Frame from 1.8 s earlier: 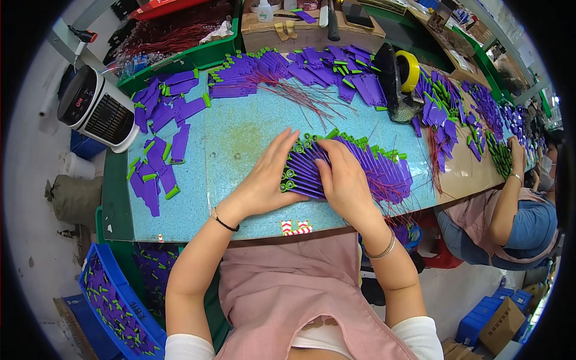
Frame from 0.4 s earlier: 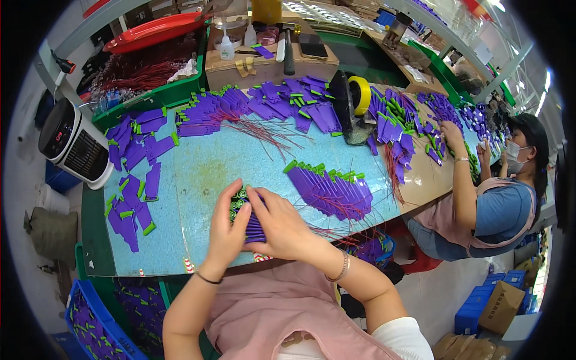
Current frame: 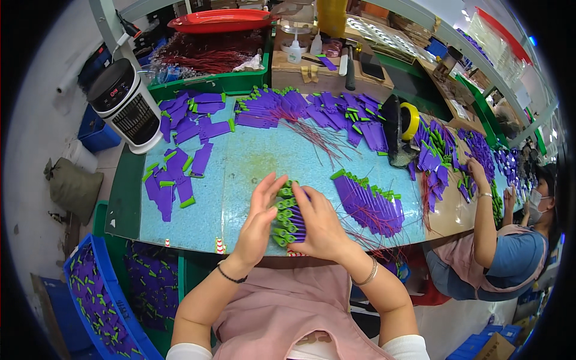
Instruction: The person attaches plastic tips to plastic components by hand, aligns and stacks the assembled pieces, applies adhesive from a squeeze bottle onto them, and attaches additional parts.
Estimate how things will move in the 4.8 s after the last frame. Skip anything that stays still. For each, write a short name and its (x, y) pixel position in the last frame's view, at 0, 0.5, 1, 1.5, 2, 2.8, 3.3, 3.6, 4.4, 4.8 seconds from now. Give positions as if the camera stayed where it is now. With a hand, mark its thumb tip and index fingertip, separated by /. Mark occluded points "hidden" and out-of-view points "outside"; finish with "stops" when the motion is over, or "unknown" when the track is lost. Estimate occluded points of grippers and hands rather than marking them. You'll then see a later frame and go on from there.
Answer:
bundle of purple pieces with green tips: (292, 216) (317, 245) (285, 217) (288, 221) (282, 214) (280, 221) (280, 223) (280, 221) (283, 220) (286, 221)
left hand: (275, 210)/(276, 172) (312, 283)/(296, 211) (284, 244)/(270, 197) (286, 246)/(270, 198) (282, 243)/(264, 191) (277, 249)/(274, 218) (279, 247)/(273, 221) (280, 249)/(277, 219) (288, 247)/(275, 218) (287, 248)/(270, 214)
right hand: (290, 243)/(299, 184) (302, 261)/(317, 199) (302, 249)/(321, 188) (295, 248)/(304, 199) (293, 241)/(302, 202) (284, 249)/(285, 217) (283, 248)/(284, 220) (287, 231)/(290, 219) (288, 225)/(289, 218) (295, 219)/(293, 210)

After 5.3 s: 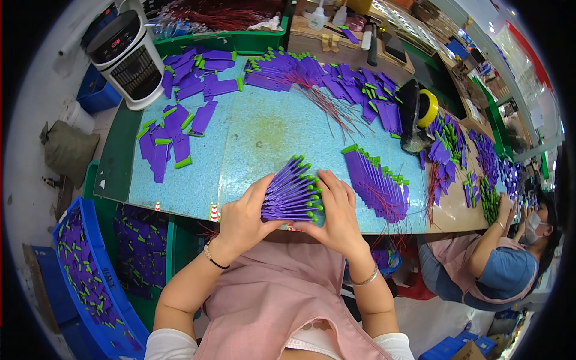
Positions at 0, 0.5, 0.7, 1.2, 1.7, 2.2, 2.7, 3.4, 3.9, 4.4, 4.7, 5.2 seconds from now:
bundle of purple pieces with green tips: (292, 193) (369, 199) (387, 197) (416, 177) (441, 129) (445, 141) stops
bundle of purple pieces with green tips: (377, 184) (377, 184) (377, 184) (377, 184) (377, 184) (377, 184) (377, 184) (377, 184) (355, 183) (352, 198) stops
small handful of purple pieces with green tips: hidden hidden hidden (394, 178) (394, 178) (399, 186) (409, 164) hidden hidden hidden hidden hidden
left hand: (287, 219)/(271, 174) (354, 236)/(357, 177) (364, 230)/(378, 177) (365, 189)/(373, 179) (359, 190)/(368, 182) (402, 184)/(411, 185) (383, 221)/(394, 223) (325, 174)/(347, 134) (341, 193)/(363, 154) (341, 216)/(366, 169) (342, 216)/(372, 164) (342, 221)/(369, 169)
right hand: (297, 229)/(320, 176) (389, 231)/(367, 172) (415, 202)/(399, 173) (438, 164)/(425, 156) (433, 120)/(452, 123) (420, 185)/(376, 194) (421, 170)/(411, 157) (402, 163)/(408, 169) (381, 182)/(383, 180) (380, 192)/(379, 182) (366, 198)/(375, 175) (363, 208)/(376, 178)

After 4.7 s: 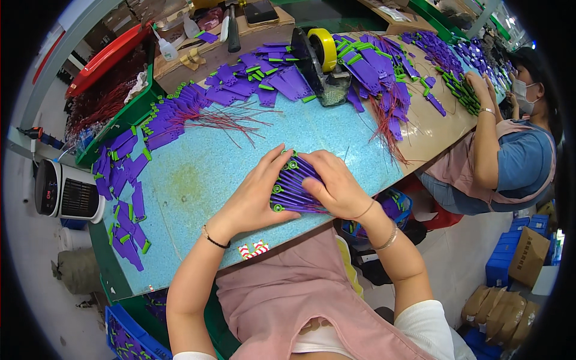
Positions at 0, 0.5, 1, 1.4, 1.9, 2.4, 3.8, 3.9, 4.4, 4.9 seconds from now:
bundle of purple pieces with green tips: (296, 186) (299, 190) (298, 189) (282, 186) (308, 205) (298, 222) (261, 209) (260, 211) (262, 208) (262, 204)
left hand: (294, 216)/(289, 150) (296, 221)/(288, 157) (297, 218)/(279, 158) (277, 194)/(254, 154) (267, 239)/(236, 166) (297, 260)/(264, 205) (265, 241)/(244, 210) (265, 240)/(245, 209) (267, 236)/(246, 209) (272, 234)/(241, 204)
right hand: (305, 186)/(304, 155) (309, 197)/(305, 159) (301, 213)/(301, 157) (283, 215)/(276, 156) (291, 233)/(306, 169) (297, 245)/(282, 182) (269, 242)/(251, 199) (267, 241)/(249, 204) (270, 238)/(255, 206) (277, 229)/(278, 215)

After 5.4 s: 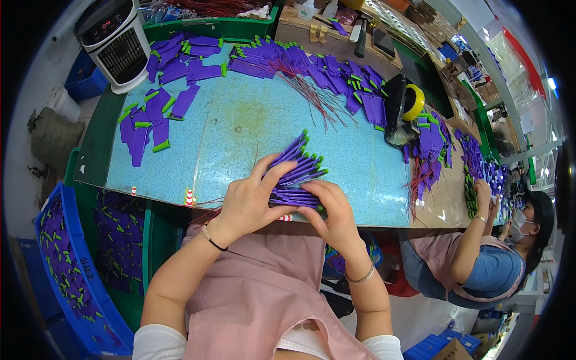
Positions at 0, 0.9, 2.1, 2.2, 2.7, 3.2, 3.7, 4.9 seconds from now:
bundle of purple pieces with green tips: (296, 178) (293, 175) (294, 170) (294, 170) (296, 165) (293, 164) (295, 163) (323, 181)
left hand: (296, 207)/(292, 166) (288, 209)/(289, 183) (291, 203)/(295, 182) (292, 204)/(295, 182) (290, 196)/(291, 176) (295, 194)/(293, 176) (292, 192)/(289, 170) (318, 212)/(319, 159)
right hand: (299, 211)/(306, 188) (306, 204)/(319, 185) (305, 195)/(313, 189) (306, 194)/(314, 188) (308, 186)/(316, 182) (304, 184)/(308, 179) (318, 178)/(313, 165) (346, 200)/(340, 158)

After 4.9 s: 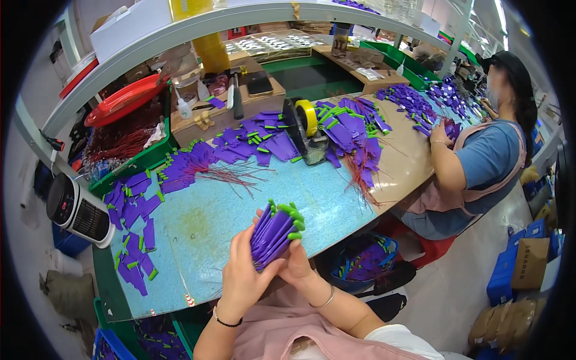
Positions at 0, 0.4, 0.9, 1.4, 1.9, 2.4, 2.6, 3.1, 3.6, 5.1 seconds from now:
bundle of purple pieces with green tips: (275, 234) (331, 203) (347, 126) stops
row of purple pieces with red wires: (184, 166) (184, 166) (184, 166) (184, 166) (184, 166) (186, 166) (185, 170) (182, 179) (185, 183) (190, 211)
left hand: (279, 262)/(250, 226) (267, 294)/(259, 276) (235, 345)/(229, 342) (235, 342)/(236, 341) outside outside outside outside (213, 335)/(213, 323) (199, 233)/(175, 205)
right hand: (288, 242)/(275, 208) (352, 189)/(328, 178) (347, 114)/(369, 101) (344, 118)/(368, 102) (264, 151)/(260, 129) (194, 162)/(205, 140) (179, 163)/(198, 139) (176, 168)/(188, 146) (180, 172)/(189, 148) (216, 246)/(209, 235)

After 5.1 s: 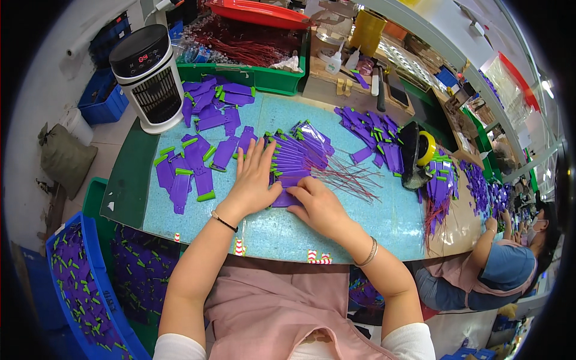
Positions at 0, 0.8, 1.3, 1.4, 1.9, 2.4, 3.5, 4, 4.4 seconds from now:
white glue squeeze bottle: (334, 63) (334, 63) (334, 63) (337, 62) (353, 137) (362, 197) (355, 204) (338, 220) (336, 220)
single purple piece with red wire: hidden hidden hidden hidden (302, 194) (302, 194) (299, 205) stops
left hand: (278, 183)/(271, 142) (294, 196)/(280, 144) (301, 205)/(286, 148) (302, 204)/(290, 149) (305, 205)/(307, 167) (291, 211)/(291, 179) (280, 228)/(281, 205) unknown
right hand: (293, 208)/(293, 193) (297, 128)/(298, 118) (327, 74)/(338, 67) (331, 66)/(346, 62) (354, 131)/(352, 133) (354, 205)/(357, 192) (344, 215)/(353, 198) (321, 238)/(335, 215) (322, 236)/(334, 214)

